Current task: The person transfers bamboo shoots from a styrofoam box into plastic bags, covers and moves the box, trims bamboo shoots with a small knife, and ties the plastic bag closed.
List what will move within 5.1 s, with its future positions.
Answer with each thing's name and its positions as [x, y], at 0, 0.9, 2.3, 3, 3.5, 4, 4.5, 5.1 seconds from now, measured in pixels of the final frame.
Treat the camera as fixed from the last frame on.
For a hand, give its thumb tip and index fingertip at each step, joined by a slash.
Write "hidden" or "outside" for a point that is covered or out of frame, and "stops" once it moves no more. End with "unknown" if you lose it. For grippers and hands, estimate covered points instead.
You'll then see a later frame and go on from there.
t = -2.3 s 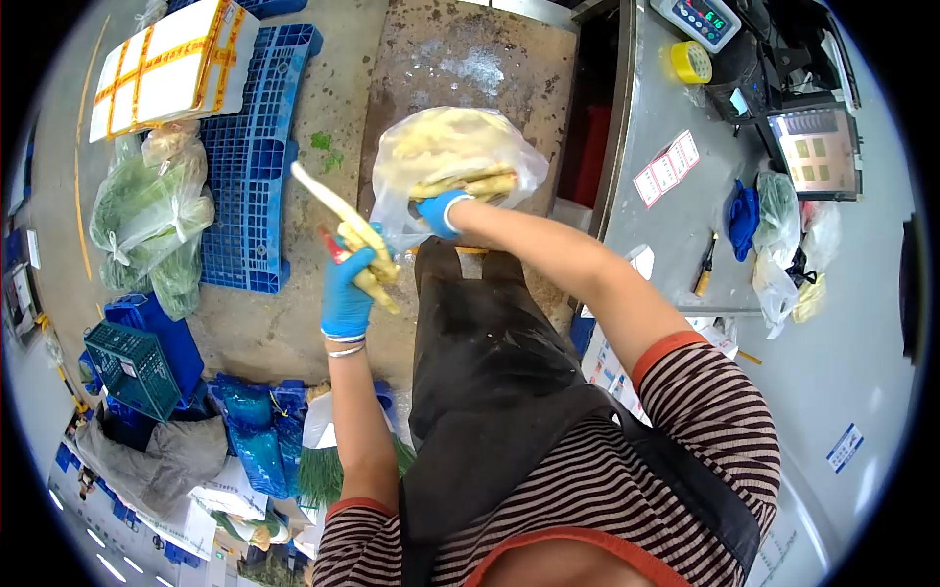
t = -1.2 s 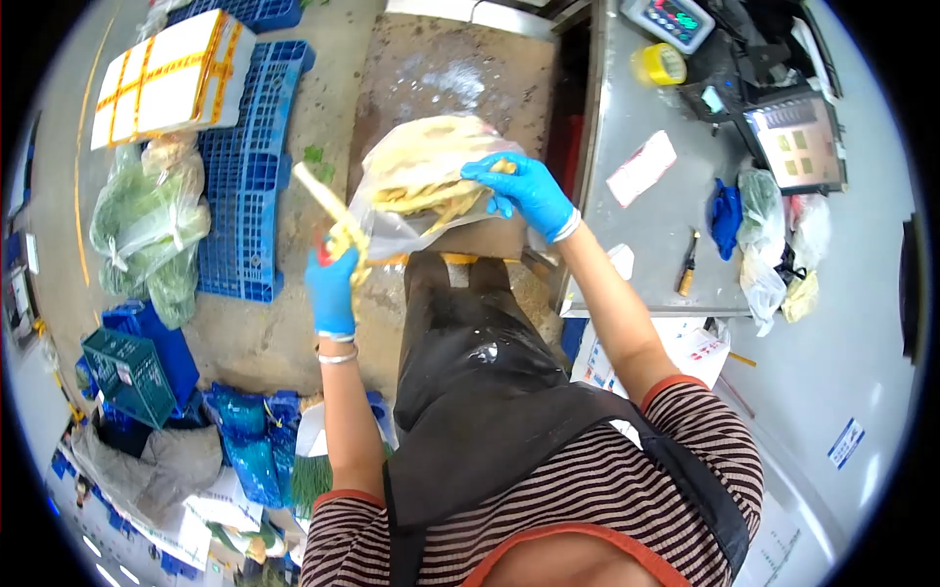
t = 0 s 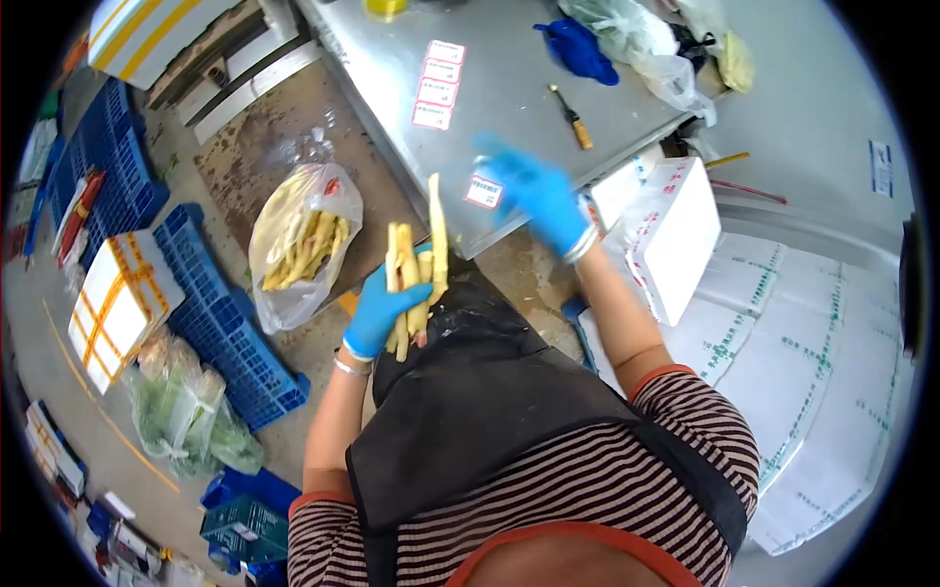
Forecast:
bunch of pale yellow bamboo shoots: [413, 282] [617, 213] [651, 306] [653, 303] [574, 285] [542, 254] [680, 263] hidden
small curved knife with wooden handle: [571, 117] [641, 240] [667, 280] [652, 258] [575, 116] [561, 107] stops
white styrofoam box lid: [680, 239] [680, 239] [680, 239] [680, 239] [680, 239] [680, 239] [727, 257] [716, 249]
left hand: [425, 288]/[425, 257] [617, 233]/[609, 200] [653, 324]/[650, 286] [653, 326]/[658, 292] [589, 290]/[571, 258] [553, 249]/[526, 217] [695, 256]/[682, 263] [667, 233]/[660, 232]
right hand: [497, 175]/[487, 148] [643, 243]/[639, 229] [674, 284]/[673, 264] [648, 267]/[647, 254] [572, 127]/[577, 105] [651, 278]/[625, 268] [751, 289]/[738, 279] [716, 292]/[709, 283]

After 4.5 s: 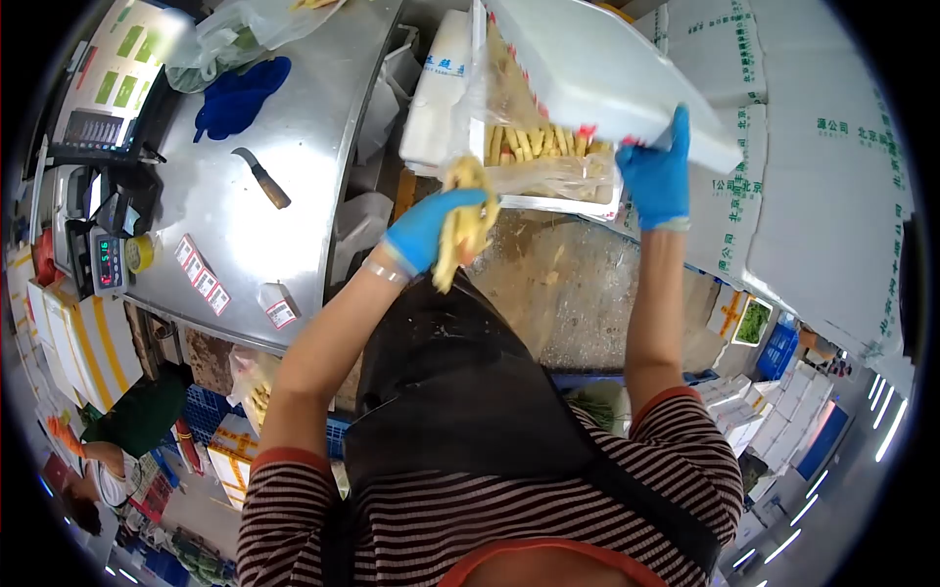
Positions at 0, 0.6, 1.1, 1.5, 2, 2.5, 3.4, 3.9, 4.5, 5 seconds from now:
clear plastic bag of bamboo shoots: [256, 390] [256, 390] [256, 390] [261, 402] [236, 442] [241, 425] [230, 404] [225, 399] [227, 400] [236, 411]
white styrofoam box lid: [609, 81] [581, 85] [457, 131] stops
left hand: [477, 190]/[485, 203] [431, 186]/[444, 175] [277, 449]/[267, 445] [294, 448]/[294, 452] [245, 476]/[235, 463] [236, 443]/[225, 432] [246, 427]/[234, 411] [233, 429]/[223, 415] [235, 439]/[231, 422] [253, 458]/[251, 446]
right hand: [673, 118]/[641, 113] [620, 161]/[607, 147] [256, 380]/[251, 366] [229, 370]/[234, 365] [220, 433]/[220, 438] [251, 438]/[250, 436] [242, 435]/[241, 431] [238, 430]/[234, 424] [237, 433]/[241, 425] [208, 392]/[214, 391]

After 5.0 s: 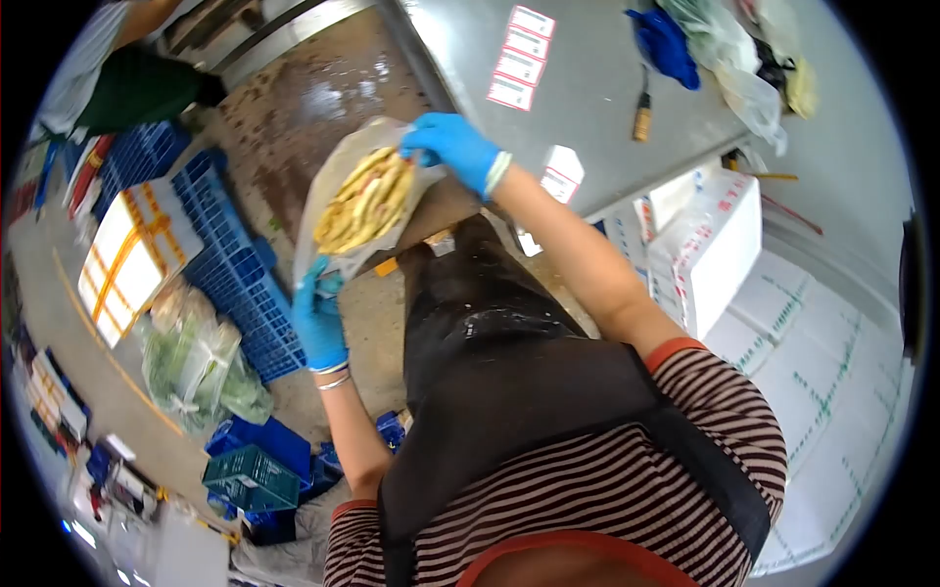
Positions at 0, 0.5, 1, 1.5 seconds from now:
clear plastic bag of bamboo shoots: [364, 198] [356, 206] [346, 223] [340, 224]
left hand: [306, 281]/[310, 259] [316, 270]/[302, 244] [308, 284]/[306, 259] [285, 277]/[289, 263]
right hand: [407, 140]/[409, 150] [380, 214]/[354, 186] [374, 234]/[358, 209] [391, 226]/[361, 196]

